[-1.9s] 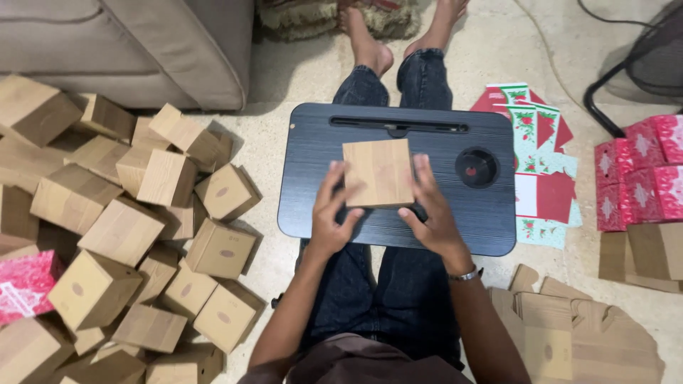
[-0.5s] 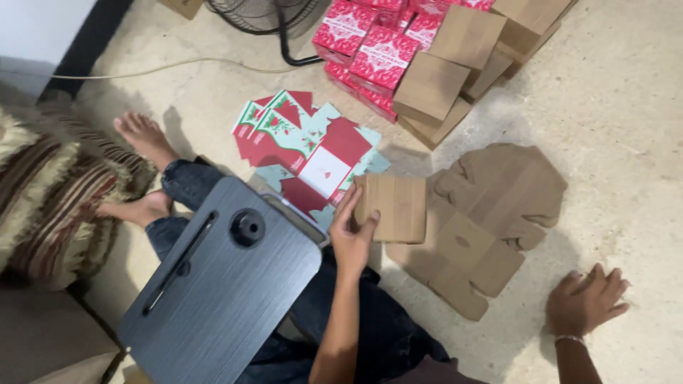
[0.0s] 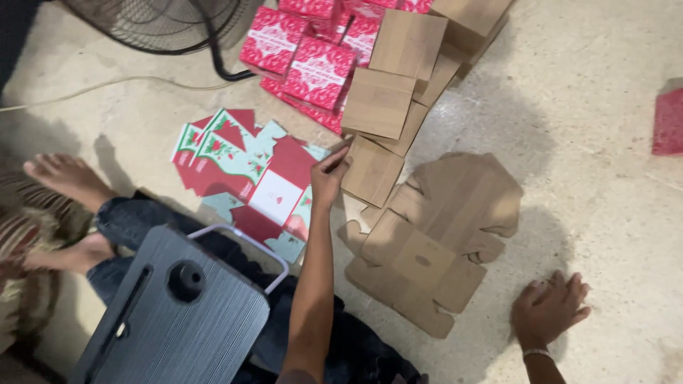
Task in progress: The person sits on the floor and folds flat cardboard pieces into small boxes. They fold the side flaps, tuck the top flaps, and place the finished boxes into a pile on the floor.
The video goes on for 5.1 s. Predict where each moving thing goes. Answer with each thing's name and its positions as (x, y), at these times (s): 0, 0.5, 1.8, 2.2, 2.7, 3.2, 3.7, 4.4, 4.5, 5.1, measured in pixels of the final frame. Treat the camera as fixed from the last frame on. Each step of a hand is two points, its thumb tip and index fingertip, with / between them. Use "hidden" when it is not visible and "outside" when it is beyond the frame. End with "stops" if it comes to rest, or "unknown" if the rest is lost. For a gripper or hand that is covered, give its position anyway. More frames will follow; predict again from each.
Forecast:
small wood-grain cardboard box: (372, 171) (401, 129) (401, 100) stops
foldable wood-grain cardboard box blank: (440, 235) (440, 235) (440, 235) (443, 233) (447, 228) (401, 256) outside outside outside outside
left hand: (350, 159)/(346, 147) (381, 118)/(375, 108) (410, 220)/(418, 192) (401, 212)/(411, 187) (414, 216)/(425, 193) (371, 293)/(358, 269) outside (188, 382)/(156, 343) outside/(148, 359) (149, 378)/(129, 359)
right hand: (537, 285)/(559, 274) (541, 282)/(560, 272) (535, 282)/(561, 270) (536, 281)/(561, 269) (536, 282)/(561, 270) (538, 287)/(559, 273) (486, 275)/(503, 260) (281, 299)/(273, 285) (197, 338)/(173, 322) (57, 368)/(54, 362)

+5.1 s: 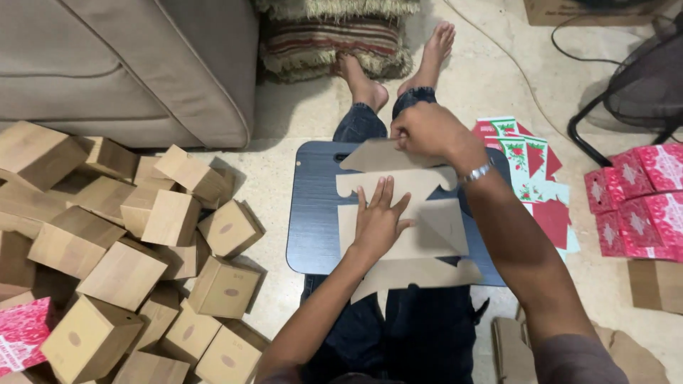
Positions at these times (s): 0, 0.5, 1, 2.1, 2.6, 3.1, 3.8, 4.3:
foldable wood-grain cardboard box blank: (402, 222) (398, 239) (402, 238) (399, 231) (403, 219) (387, 223) (388, 213) (386, 252)
left hand: (413, 222)/(410, 195) (379, 281)/(386, 250) (383, 235)/(402, 196) (385, 274)/(402, 260) (358, 166)/(360, 145) (403, 310)/(408, 301) (371, 264)/(366, 233) (411, 336)/(413, 309)
right hand: (394, 148)/(398, 144) (388, 246)/(396, 227) (384, 286)/(387, 272) (392, 221)/(388, 198) (385, 309)/(382, 257) (397, 269)/(399, 265) (420, 259)/(428, 264) (444, 249)/(445, 239)

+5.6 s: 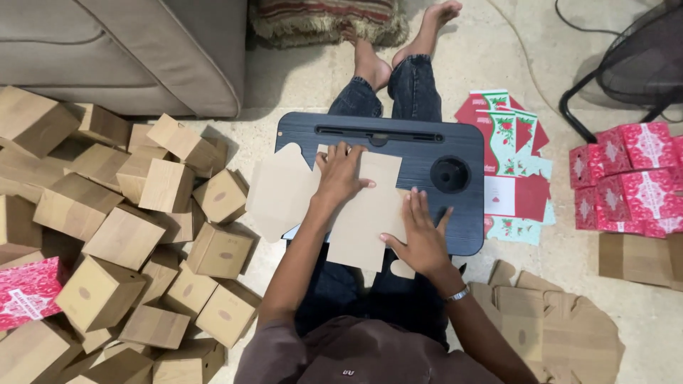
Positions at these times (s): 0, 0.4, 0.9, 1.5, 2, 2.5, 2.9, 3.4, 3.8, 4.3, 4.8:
foldable wood-grain cardboard box blank: (352, 208) (353, 206) (354, 213) (360, 209) (360, 203) stops
left hand: (366, 184)/(364, 152) (372, 196)/(373, 189) (365, 204)/(368, 206) (330, 169)/(332, 143) (327, 203)/(332, 189) (293, 171)/(291, 155) (305, 238)/(298, 192) (297, 221)/(282, 179) (286, 216)/(302, 212) (334, 226)/(305, 198) (317, 209)/(308, 188)
right hand: (380, 235)/(406, 197) (393, 214)/(410, 182) (366, 200)/(367, 182) (365, 209)/(354, 175) (328, 206)/(333, 177) (331, 201)/(316, 167) (327, 201)/(307, 178) (304, 228)/(303, 176) (313, 242)/(304, 194) (334, 216)/(332, 183) (360, 268)/(355, 200)

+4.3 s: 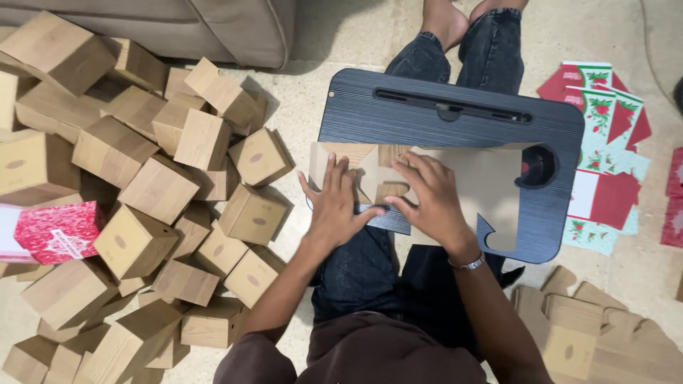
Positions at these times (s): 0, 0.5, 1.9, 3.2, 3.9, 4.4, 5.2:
foldable wood-grain cardboard box blank: (429, 189) (422, 188) (414, 179) (433, 180) (431, 171) (441, 167) (455, 160)
left hand: (387, 213)/(356, 175) (368, 189)/(360, 164) (401, 193)/(396, 167) (431, 209)/(429, 188) (449, 213)/(459, 201) (455, 219)/(482, 213) (445, 210)/(457, 211)
right hand: (386, 200)/(391, 162) (409, 262)/(415, 185) (478, 230)/(487, 230) (459, 211)/(463, 212) (447, 221)/(450, 219) stops

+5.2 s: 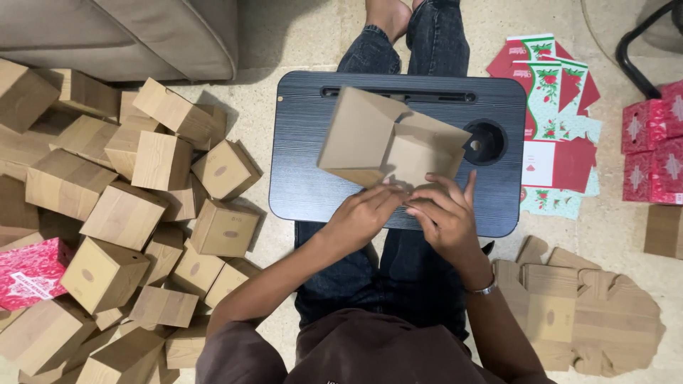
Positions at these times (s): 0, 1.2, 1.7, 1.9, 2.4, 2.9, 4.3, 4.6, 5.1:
foldable wood-grain cardboard box blank: (400, 147) (357, 126) (347, 134) (352, 134) (359, 145) (349, 139) (351, 158) (363, 153) (375, 163)
left hand: (395, 198)/(407, 197) (309, 183)/(317, 188) (329, 183)/(319, 190) (332, 184)/(324, 187) (330, 189)/(332, 185) (316, 177)/(318, 181) (358, 230)/(337, 187) (356, 79)/(324, 24) (343, 93)/(356, 83)
right hand: (405, 209)/(407, 204) (381, 174)/(377, 173) (357, 175)/(360, 176) (353, 176)/(358, 182) (366, 176)/(361, 155) (371, 170)/(372, 172) (449, 203)/(441, 196) (398, 89)/(425, 25) (422, 90)/(409, 84)

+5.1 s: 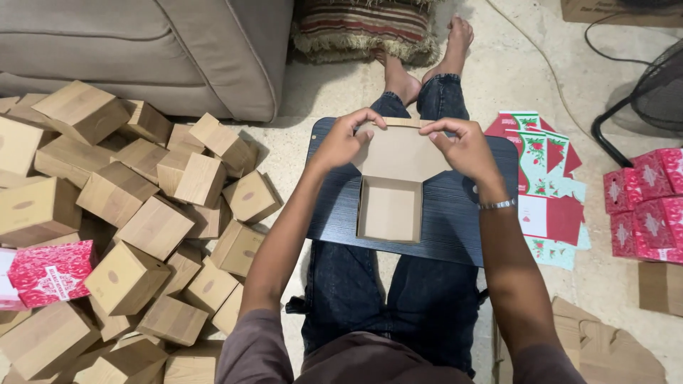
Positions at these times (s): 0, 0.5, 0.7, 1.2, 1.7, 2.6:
foldable wood-grain cardboard box blank: (393, 190) (404, 175) (400, 175) (395, 172) (388, 171) (385, 170)
left hand: (372, 131)/(384, 124) (366, 171)/(360, 133) (384, 185)/(371, 144) (370, 175)/(355, 135) (381, 179)/(345, 137) (381, 204)/(361, 152)
right hand: (434, 135)/(424, 129) (428, 151)/(433, 126) (421, 163)/(413, 137) (415, 164)/(416, 129) (415, 163)/(414, 130) (409, 186)/(405, 154)

